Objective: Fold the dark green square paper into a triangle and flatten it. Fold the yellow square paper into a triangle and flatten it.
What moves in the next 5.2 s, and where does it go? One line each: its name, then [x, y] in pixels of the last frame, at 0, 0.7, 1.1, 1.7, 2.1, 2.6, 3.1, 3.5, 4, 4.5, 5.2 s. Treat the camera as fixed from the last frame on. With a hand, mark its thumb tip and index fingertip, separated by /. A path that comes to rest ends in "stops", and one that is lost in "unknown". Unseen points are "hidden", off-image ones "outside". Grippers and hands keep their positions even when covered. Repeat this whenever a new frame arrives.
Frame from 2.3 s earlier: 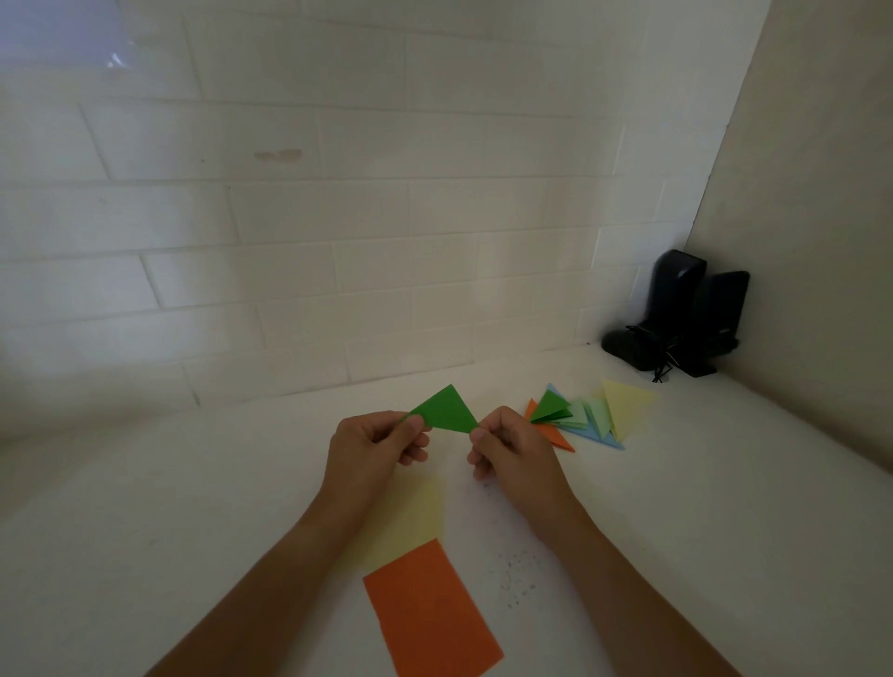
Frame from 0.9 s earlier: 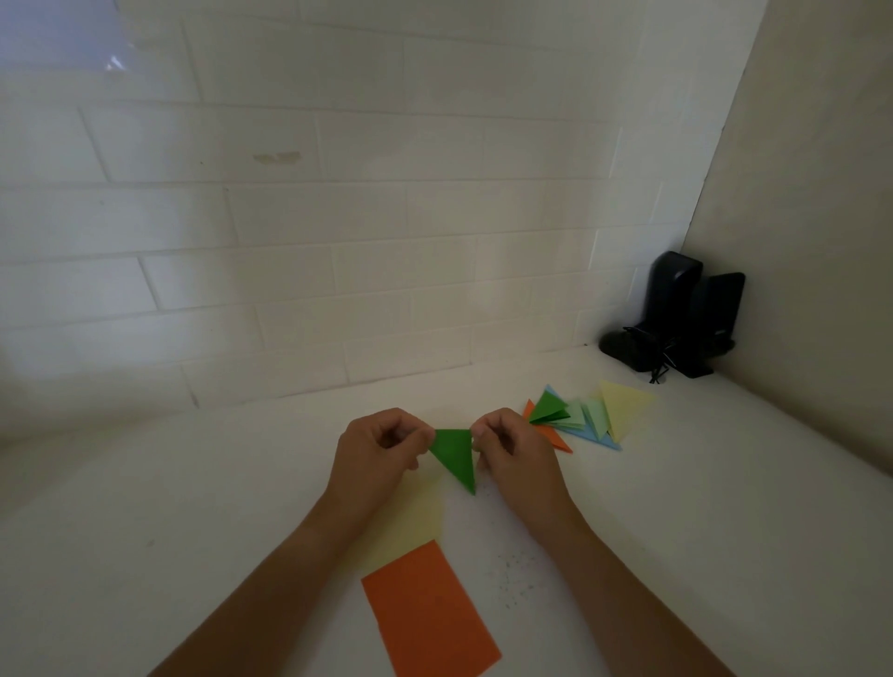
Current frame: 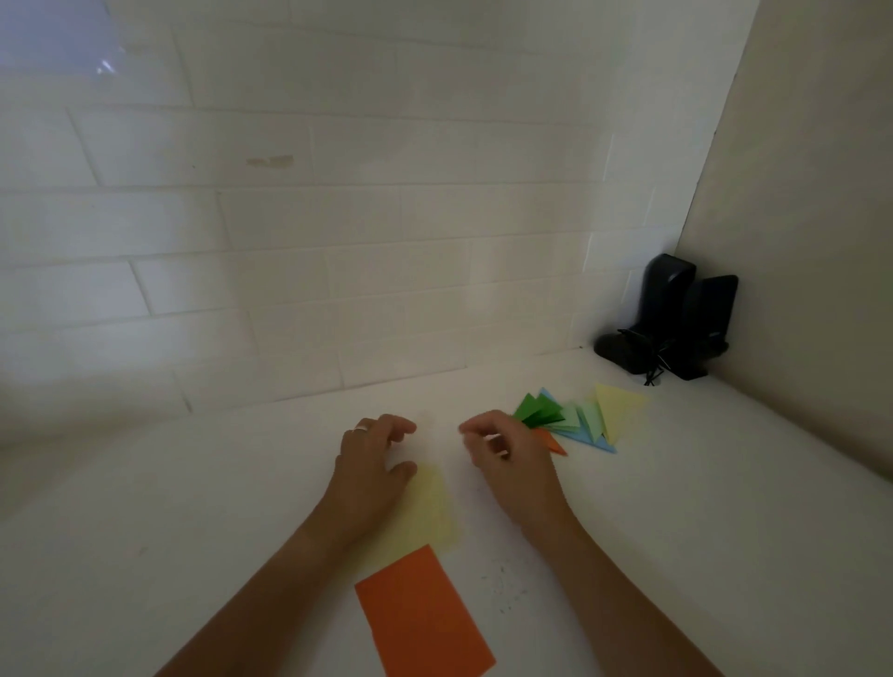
pale yellow paper sheet: [416, 514] [435, 464] [433, 459] [431, 464] [432, 460] [439, 467] [424, 468] [441, 490] [438, 464] [443, 464] [434, 449]
left hand: [404, 471]/[414, 434] [432, 465]/[421, 422] [432, 461]/[416, 407] [390, 428]/[394, 431] [409, 426]/[403, 434] [404, 425]/[417, 455] [426, 432]/[424, 420] [455, 461]/[434, 418] [446, 444]/[428, 421] [444, 442]/[435, 410] [431, 426]/[419, 408]
right hand: [470, 434]/[462, 426] [442, 461]/[451, 416] [440, 465]/[444, 428] [465, 439]/[473, 417] [460, 437]/[472, 412] [463, 444]/[459, 429] [439, 449]/[435, 458] [444, 445]/[442, 454] [454, 435]/[457, 443] [458, 429]/[460, 442] [448, 442]/[439, 438]

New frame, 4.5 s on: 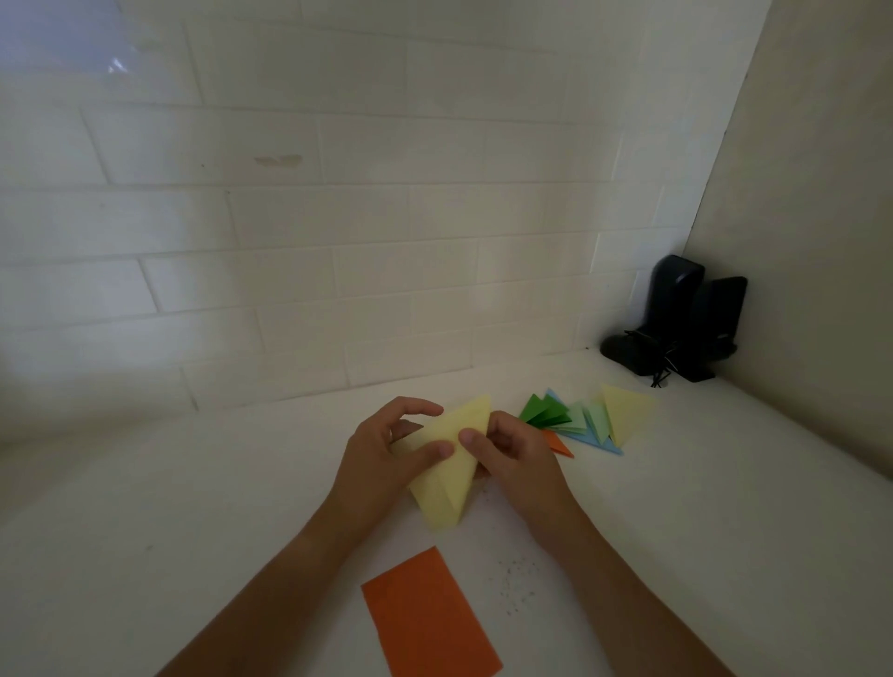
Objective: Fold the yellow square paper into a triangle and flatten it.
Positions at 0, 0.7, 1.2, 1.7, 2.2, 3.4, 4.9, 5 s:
left hand: [451, 443]/[441, 411] [437, 426]/[426, 408] [437, 426]/[446, 417] [438, 430]/[446, 419] [430, 423]/[446, 417] [430, 425]/[443, 419] stops
right hand: [465, 429]/[466, 443] [454, 442]/[445, 439] [467, 431]/[466, 447] [461, 431]/[463, 446] [463, 427]/[472, 455] [477, 423]/[475, 446] stops

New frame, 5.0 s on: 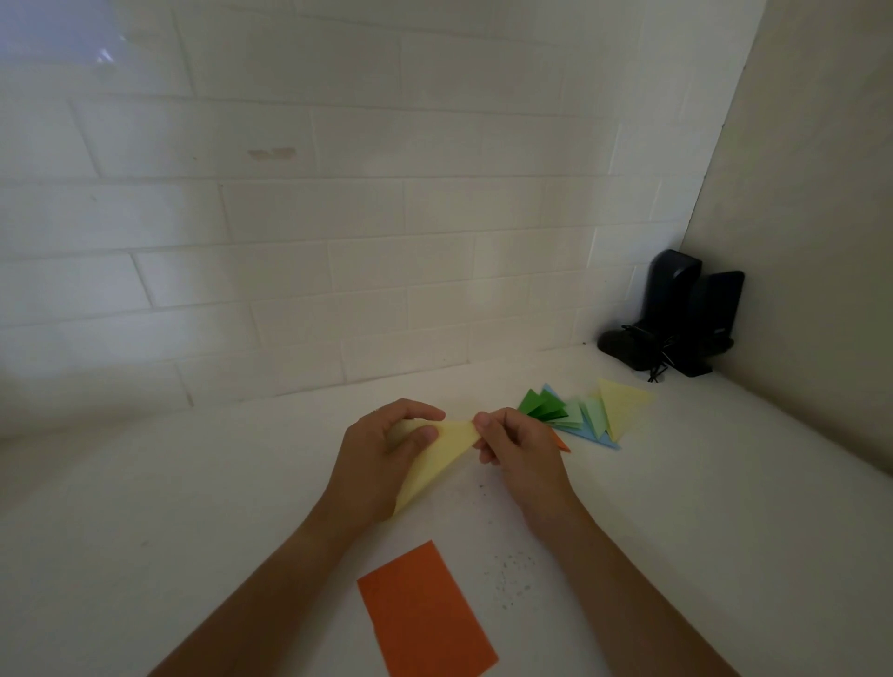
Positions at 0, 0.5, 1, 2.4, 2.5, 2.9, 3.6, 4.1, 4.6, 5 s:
pale yellow paper sheet: [434, 455] [438, 461] [442, 466] [455, 454] [451, 453] [445, 444] [435, 432] [424, 423] [424, 434] [428, 472]
left hand: [430, 426]/[442, 418] [432, 423]/[444, 415] [434, 431]/[444, 422] [437, 438]/[441, 424] [434, 435]/[437, 426] [426, 427]/[429, 419] [412, 416]/[415, 412] [399, 410]/[402, 405] [402, 417]/[411, 423] [418, 417]/[418, 427]
right hand: [480, 416]/[477, 441] [476, 416]/[480, 443] [481, 413]/[486, 441] [472, 416]/[478, 449] [469, 419]/[476, 450] [460, 426]/[470, 457] [453, 435]/[464, 462] [449, 441]/[458, 466] [473, 435]/[473, 450] [451, 440]/[457, 462]

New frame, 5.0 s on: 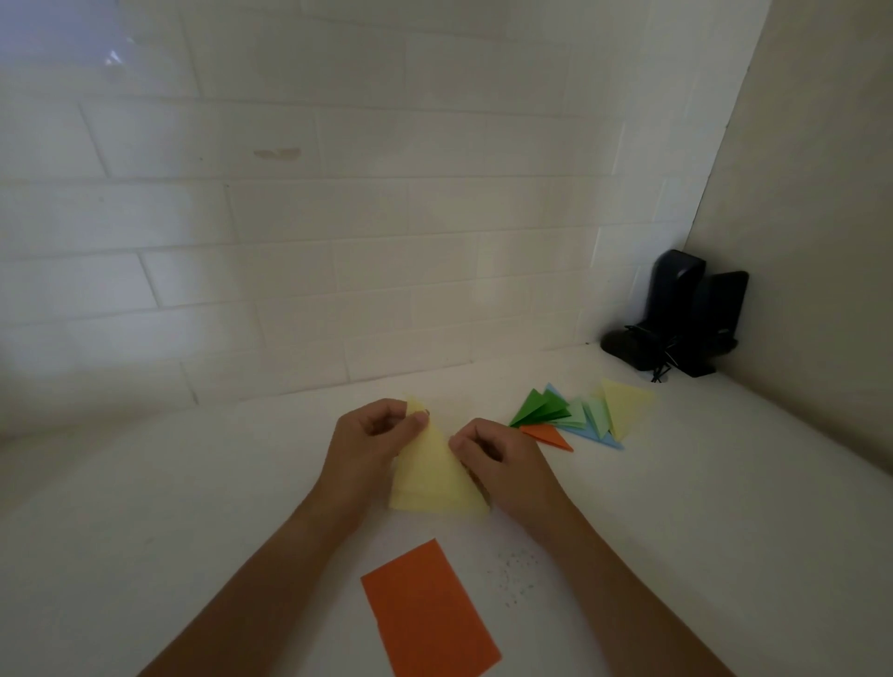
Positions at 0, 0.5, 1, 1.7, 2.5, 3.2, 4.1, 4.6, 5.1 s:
pale yellow paper sheet: [431, 470] [435, 489] [446, 504] [441, 476] [454, 460] [448, 448] [464, 466] [457, 470] [466, 494]
left hand: [421, 416]/[422, 426] [424, 416]/[427, 429] [433, 420]/[441, 426] [424, 434]/[433, 434] [426, 443]/[429, 449] [410, 420]/[419, 422] [411, 428]/[430, 429] [425, 423]/[417, 413] [426, 419]/[440, 429]
right hand: [454, 439]/[460, 461] [446, 449]/[452, 465] [443, 449]/[448, 463] [454, 443]/[454, 454] [465, 427]/[479, 408] [467, 432]/[470, 412] [476, 438]/[457, 431] [492, 423]/[465, 418] [453, 439]/[467, 466]

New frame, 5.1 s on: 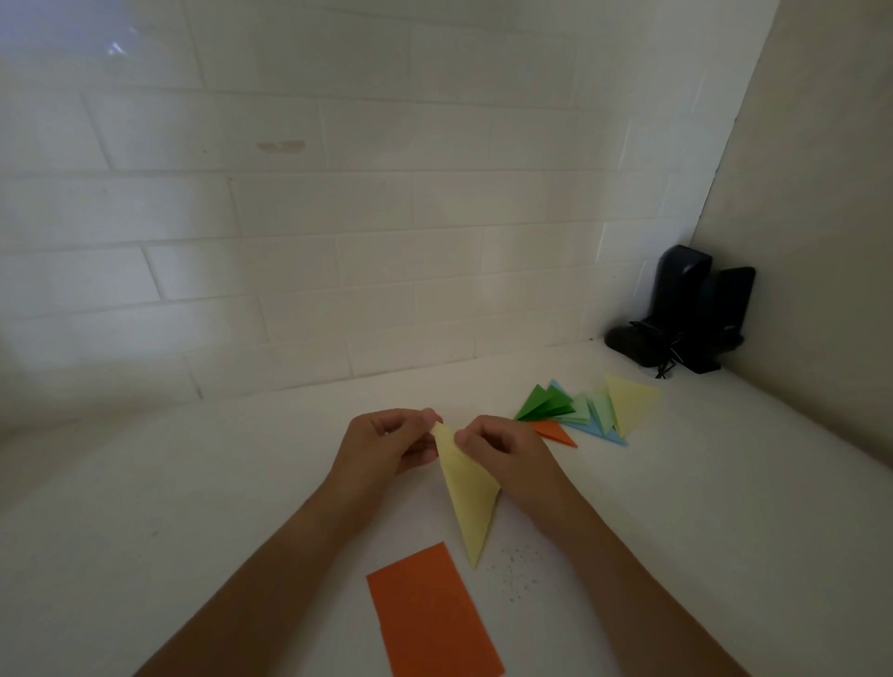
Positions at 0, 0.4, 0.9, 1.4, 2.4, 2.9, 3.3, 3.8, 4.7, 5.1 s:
pale yellow paper sheet: [470, 489] [478, 492] [463, 471] [454, 463] [450, 462] [443, 485] [424, 446] [426, 438] [427, 449] [429, 451]
left hand: [430, 414]/[444, 424] [448, 427]/[451, 444] [426, 412]/[432, 433] [414, 406]/[422, 428] [431, 406]/[429, 430] [454, 439]/[455, 445] [426, 409]/[411, 404] [424, 417]/[415, 411] [432, 419]/[429, 410] [424, 427]/[441, 422]
right hand: [457, 434]/[471, 461] [454, 430]/[463, 458] [461, 428]/[474, 452] [463, 423]/[482, 450] [474, 422]/[455, 432] [476, 423]/[471, 432] [483, 433]/[469, 432] [481, 439]/[461, 427] [479, 429]/[479, 417] [486, 440]/[467, 422]

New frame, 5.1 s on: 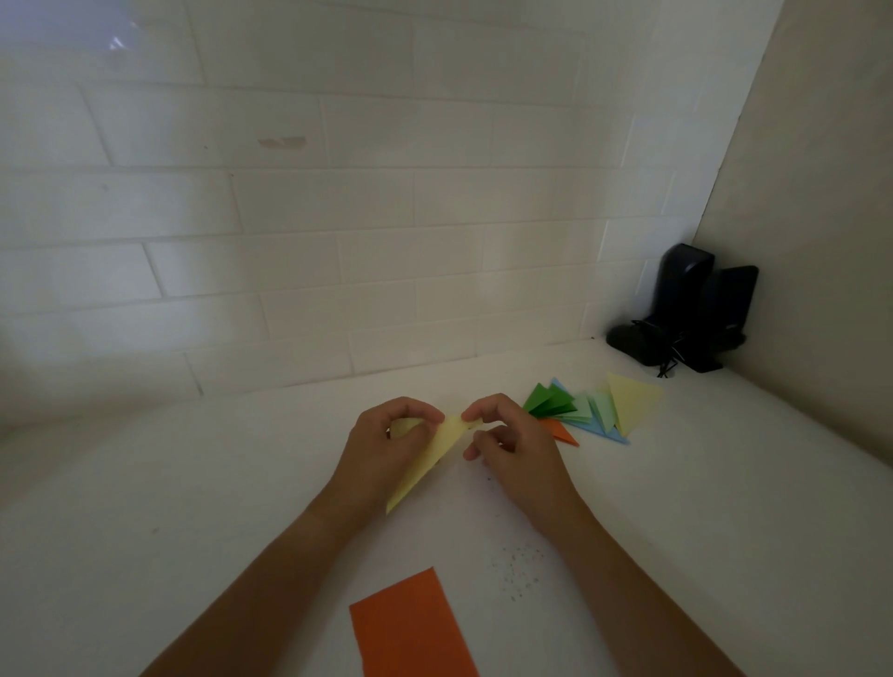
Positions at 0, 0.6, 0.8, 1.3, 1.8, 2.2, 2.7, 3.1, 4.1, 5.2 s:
pale yellow paper sheet: [430, 449] [433, 434] [436, 435] [438, 434] [435, 426] [436, 426] [440, 430] [441, 431] [419, 441] [430, 439]
left hand: [426, 426]/[442, 420] [418, 425]/[422, 403] [424, 423]/[425, 400] [424, 423]/[427, 399] [417, 416]/[421, 394] [418, 416]/[422, 394] [424, 420]/[428, 397] [434, 417]/[429, 397] [450, 437]/[452, 433] [413, 405]/[431, 406]
right hand: [487, 438]/[469, 420] [476, 429]/[463, 423] [478, 432]/[469, 416] [474, 431]/[467, 428] [476, 431]/[463, 416] [475, 426]/[465, 426] [478, 429]/[476, 439] [475, 428]/[477, 439] [463, 437]/[463, 449] [471, 429]/[474, 440]

